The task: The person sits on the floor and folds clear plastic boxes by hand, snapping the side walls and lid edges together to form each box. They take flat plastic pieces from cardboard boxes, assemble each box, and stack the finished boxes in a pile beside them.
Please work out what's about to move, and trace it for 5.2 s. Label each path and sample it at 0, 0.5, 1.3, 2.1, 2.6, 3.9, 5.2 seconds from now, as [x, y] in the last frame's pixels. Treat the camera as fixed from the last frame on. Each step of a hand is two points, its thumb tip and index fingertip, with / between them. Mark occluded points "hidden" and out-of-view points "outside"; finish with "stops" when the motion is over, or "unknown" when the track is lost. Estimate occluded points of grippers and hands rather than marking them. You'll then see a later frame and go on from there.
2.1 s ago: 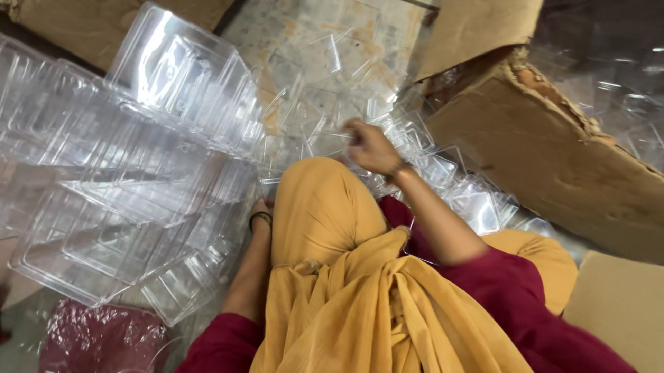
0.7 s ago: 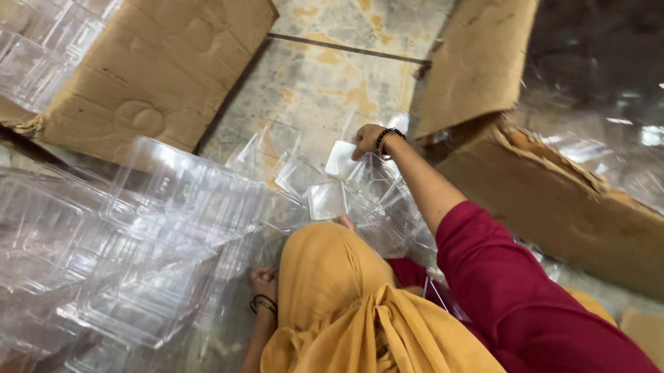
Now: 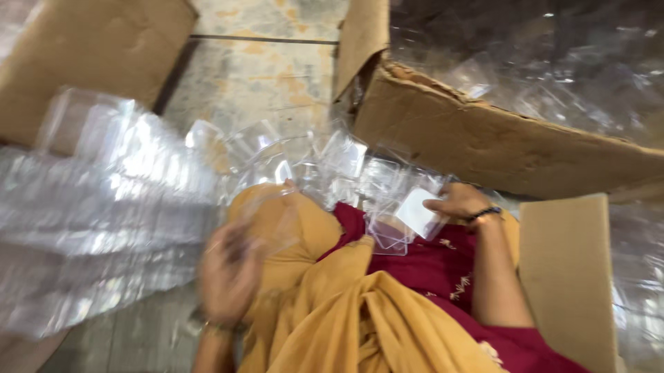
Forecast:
clear square plastic lid: [270, 220] [347, 152] hidden hidden hidden hidden hidden
clear square plastic lid: hidden hidden [227, 124] [227, 124] [232, 122] [260, 137] hidden
bunch of clear plastic lids: [311, 166] [311, 166] [311, 166] [311, 166] [311, 166] [295, 158] [318, 156]
left hand: [261, 245]/[250, 227] [369, 176]/[356, 157] [360, 234]/[356, 229] [359, 177]/[349, 177] [257, 107]/[196, 115] [279, 106]/[250, 113] [277, 243]/[271, 237]
right hand: [432, 205]/[442, 196] [365, 148]/[375, 128] [194, 172]/[181, 141] [420, 227]/[435, 209] [283, 81]/[311, 53] [272, 143]/[285, 121] [526, 240]/[532, 238]

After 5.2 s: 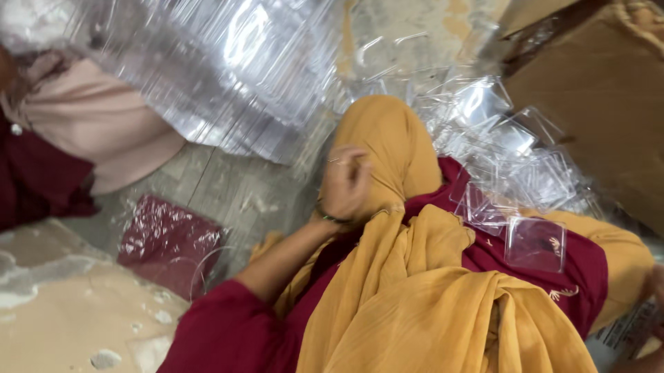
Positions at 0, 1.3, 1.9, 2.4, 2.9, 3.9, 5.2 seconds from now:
clear square plastic lid: hidden hidden [422, 38] [405, 52] [540, 181] hidden hidden
bunch of clear plastic lids: [436, 104] [436, 104] [436, 104] [429, 113] [453, 119] [444, 104] [449, 140]
left hand: [365, 167]/[361, 158] [362, 128]/[362, 124] [379, 120]/[375, 113] [393, 108]/[403, 76] [517, 183]/[535, 163] [453, 59]/[410, 45] [469, 100]/[451, 98]
right hand: [627, 293]/[637, 295] [337, 87]/[340, 26] [359, 88]/[346, 61] [405, 52]/[401, 54] [560, 163]/[557, 152] [460, 12]/outside [596, 47]/[655, 24]

